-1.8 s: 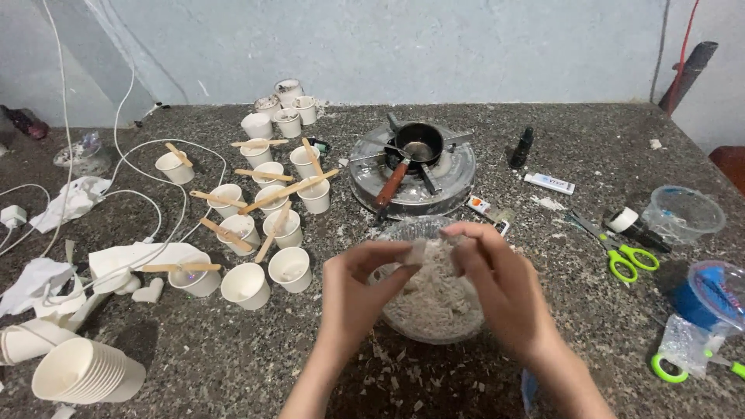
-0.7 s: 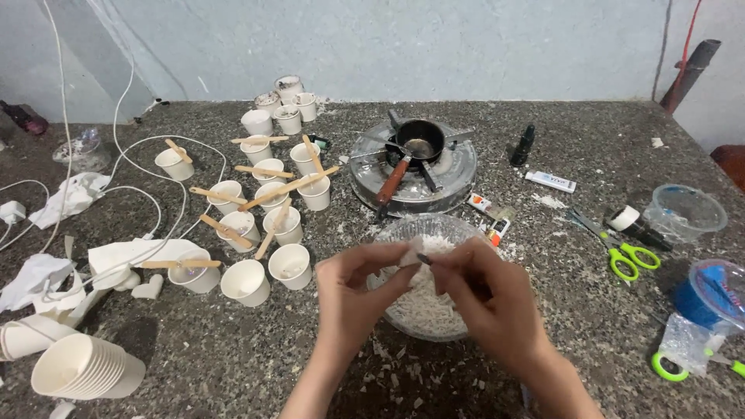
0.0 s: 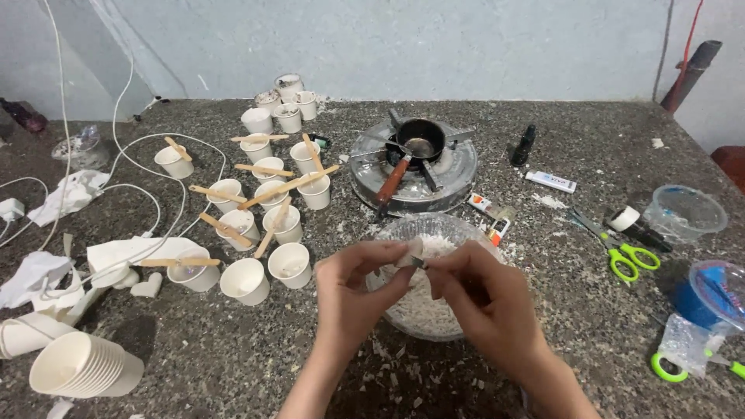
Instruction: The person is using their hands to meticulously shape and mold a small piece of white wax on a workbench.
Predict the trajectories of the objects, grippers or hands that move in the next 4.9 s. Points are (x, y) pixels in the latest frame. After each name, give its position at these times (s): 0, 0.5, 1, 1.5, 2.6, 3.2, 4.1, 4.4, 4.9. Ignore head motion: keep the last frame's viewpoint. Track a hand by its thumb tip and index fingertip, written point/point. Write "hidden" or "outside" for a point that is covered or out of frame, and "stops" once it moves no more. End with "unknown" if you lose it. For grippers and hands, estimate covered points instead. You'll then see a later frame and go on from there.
thin metal craft knife: (435, 269) (445, 256) (432, 271) (433, 274) (440, 264) (463, 245) (430, 275) (442, 257) (431, 275)
right hand: (438, 277)/(432, 278) (446, 270)/(442, 268) (431, 279)/(426, 276) (431, 280)/(426, 274) (439, 273)/(439, 275) (457, 258)/(450, 253) (428, 284)/(424, 278) (446, 266)/(442, 265) (427, 285)/(423, 278)

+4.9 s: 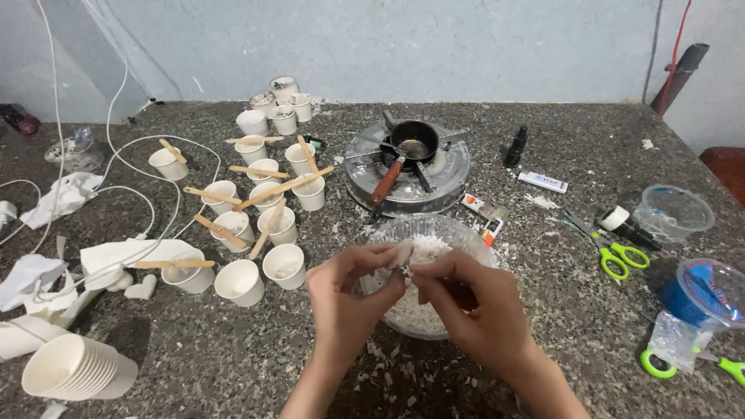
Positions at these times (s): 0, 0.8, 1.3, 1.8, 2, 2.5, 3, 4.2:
thin metal craft knife: (424, 275) (438, 258) (426, 272) (451, 252) (433, 262) (418, 277) stops
left hand: (403, 274)/(395, 262) (412, 276)/(401, 269) (404, 272)/(395, 267) (415, 281)/(406, 276) (411, 276)/(400, 269) (401, 274)/(391, 264) (401, 272)/(392, 267) (403, 278)/(386, 271)
right hand: (419, 285)/(415, 277) (439, 267)/(434, 269) (420, 281)/(416, 276) (440, 262)/(437, 256) (430, 273)/(426, 275) (414, 284)/(410, 283) stops

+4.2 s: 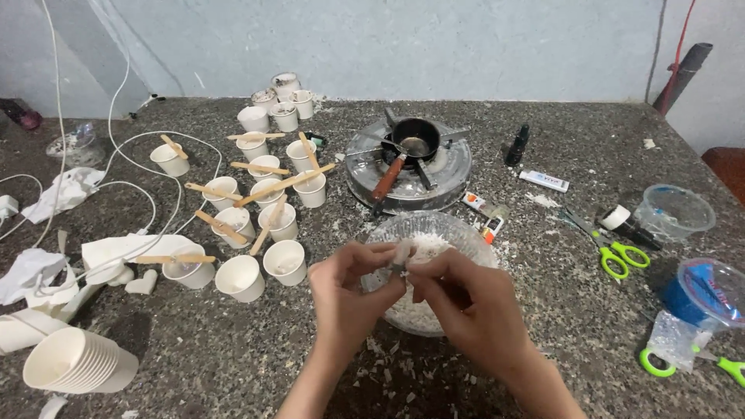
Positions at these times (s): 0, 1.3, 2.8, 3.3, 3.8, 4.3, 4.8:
small white wax piece: (402, 253) (403, 258) (408, 262) (409, 257) (410, 261) (409, 241) (414, 243)
thin metal craft knife: (419, 275) (431, 261) (432, 264) (447, 282) (448, 261) (437, 262) (437, 260)
left hand: (405, 275)/(387, 268) (412, 270)/(399, 266) (411, 274)/(401, 271) (411, 275)/(402, 269) (410, 275)/(404, 277) (407, 258)/(407, 241) (417, 262)/(420, 241)
right hand: (416, 283)/(412, 277) (430, 270)/(426, 263) (432, 274)/(430, 263) (427, 287)/(423, 279) (442, 264)/(439, 255) (433, 269)/(430, 259) (428, 271)/(426, 259)

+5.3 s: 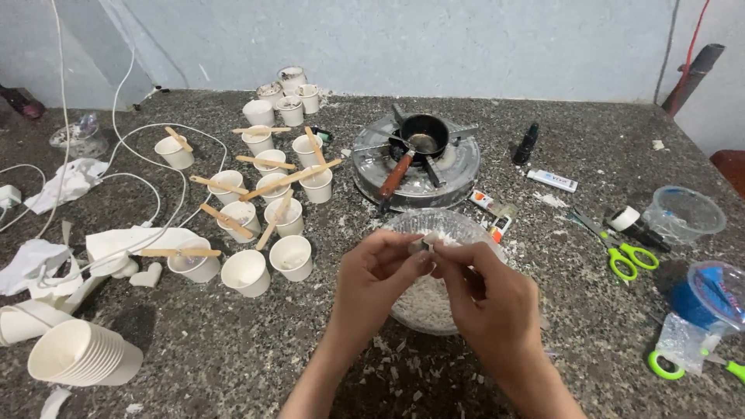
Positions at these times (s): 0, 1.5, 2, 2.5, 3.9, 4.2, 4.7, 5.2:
thin metal craft knife: (442, 255) (451, 250) (443, 262) (443, 264) (446, 269) (440, 269) (441, 266) (471, 243)
left hand: (426, 260)/(424, 242) (427, 263)/(422, 246) (424, 265)/(416, 257) (424, 268)/(412, 259) (427, 270)/(404, 222) (423, 267)/(404, 226) (422, 267)/(411, 226) (433, 275)/(416, 216)
right hand: (439, 265)/(438, 254) (448, 259)/(446, 251) (437, 268)/(435, 260) (437, 272)/(434, 266) (443, 275)/(437, 271) (438, 276)/(432, 269) (439, 272)/(434, 267) (464, 252)/(461, 236)

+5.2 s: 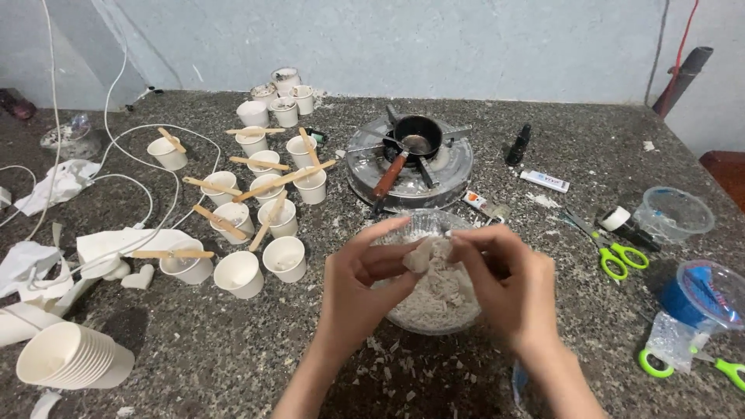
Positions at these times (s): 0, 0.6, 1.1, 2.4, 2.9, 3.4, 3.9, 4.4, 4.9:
small white wax piece: (418, 256) (410, 241) (414, 242) (407, 235) hidden hidden hidden hidden hidden
thin metal craft knife: (463, 243) (440, 265) (441, 264) (482, 255) (492, 248) (501, 242) (500, 241) (465, 243) (437, 259)
larger dirty white wax chunk: hidden hidden hidden hidden hidden hidden hidden (406, 234) (403, 249)
clear plastic bowl of wax shavings: (428, 272) (428, 272) (428, 272) (428, 272) (428, 272) (427, 273) (420, 285) stops
left hand: (425, 276)/(409, 217) (412, 261)/(411, 231) (413, 263)/(413, 235) (409, 256)/(407, 237) (423, 271)/(421, 256) (467, 291)/(453, 288) (436, 313)/(441, 299) (396, 230)/(414, 220) (413, 270)/(414, 228)
right hand: (456, 252)/(454, 237) (431, 270)/(429, 263) (435, 270)/(432, 259) (457, 251)/(453, 241) (473, 249)/(465, 238) (479, 244)/(475, 231) (475, 243)/(471, 229) (455, 254)/(445, 235) (433, 269)/(425, 250)

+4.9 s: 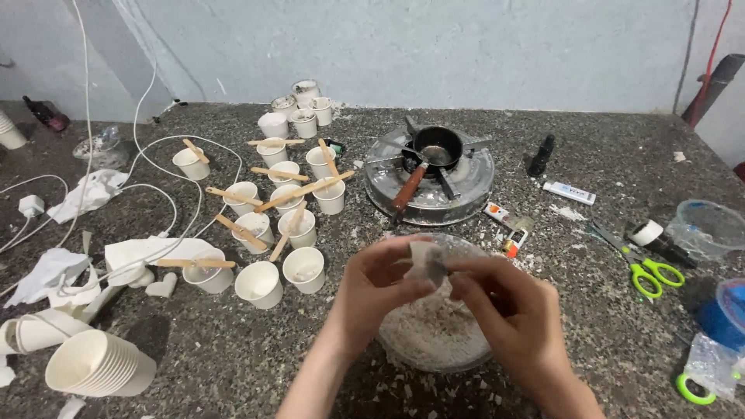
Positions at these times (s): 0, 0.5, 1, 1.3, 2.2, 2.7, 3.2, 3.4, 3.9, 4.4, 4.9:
thin metal craft knife: (460, 274) (470, 266) (458, 277) (462, 279) (458, 274) (465, 269) (457, 281) (456, 286) (461, 281) (449, 291) (458, 282)
larger dirty white wax chunk: (425, 263) (435, 276) (429, 271) (424, 267) (427, 269) (414, 254) (408, 252) (413, 254) (421, 262) (416, 258) (420, 264)
left hand: (435, 285)/(436, 241) (441, 304)/(442, 257) (439, 300)/(439, 252) (433, 298)/(431, 251) (437, 301)/(432, 252) (420, 278)/(410, 235) (411, 264)/(413, 232) (411, 269)/(409, 231) (417, 278)/(417, 239) (413, 276)/(409, 234) (415, 282)/(414, 240)
right hand: (456, 284)/(447, 264) (467, 276)/(463, 261) (454, 286)/(452, 273) (457, 287)/(452, 274) (455, 279)/(451, 272) (462, 278)/(458, 263) (450, 286)/(445, 269) (447, 292)/(444, 277) (453, 289)/(454, 276) (443, 298)/(446, 283) (452, 290)/(452, 278)

